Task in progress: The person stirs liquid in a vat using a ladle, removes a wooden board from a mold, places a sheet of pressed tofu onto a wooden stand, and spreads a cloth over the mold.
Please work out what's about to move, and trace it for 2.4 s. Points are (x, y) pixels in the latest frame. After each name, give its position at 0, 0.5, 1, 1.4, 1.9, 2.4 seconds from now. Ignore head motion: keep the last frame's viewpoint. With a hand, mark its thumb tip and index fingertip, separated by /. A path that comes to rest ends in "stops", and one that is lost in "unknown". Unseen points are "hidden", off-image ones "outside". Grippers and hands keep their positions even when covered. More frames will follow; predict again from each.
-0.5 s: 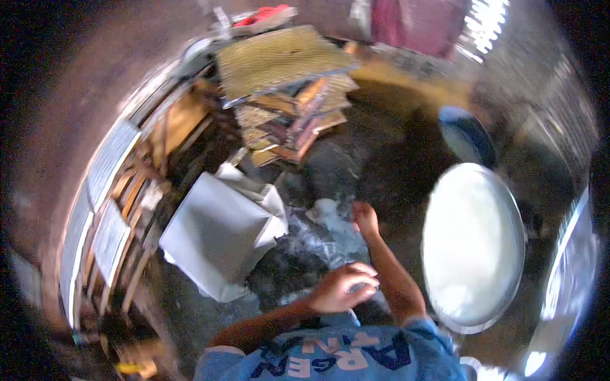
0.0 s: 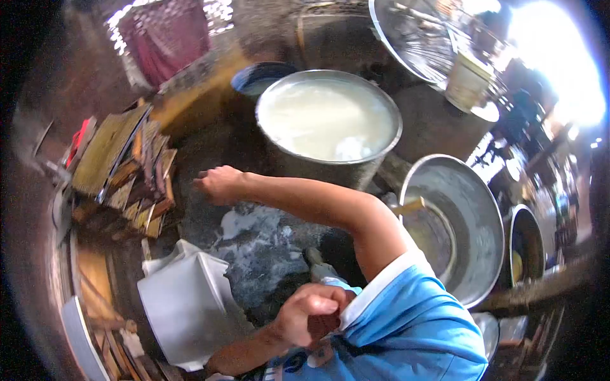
left hand: (337, 309)/(355, 310) outside outside (325, 221)/(353, 219) (251, 70)/(268, 71) (204, 44)/(209, 41)
right hand: (213, 195)/(202, 188) (225, 226)/(215, 210) (191, 204)/(184, 190) (163, 147)/(156, 139) (176, 76)/(171, 72) (167, 70)/(164, 69)

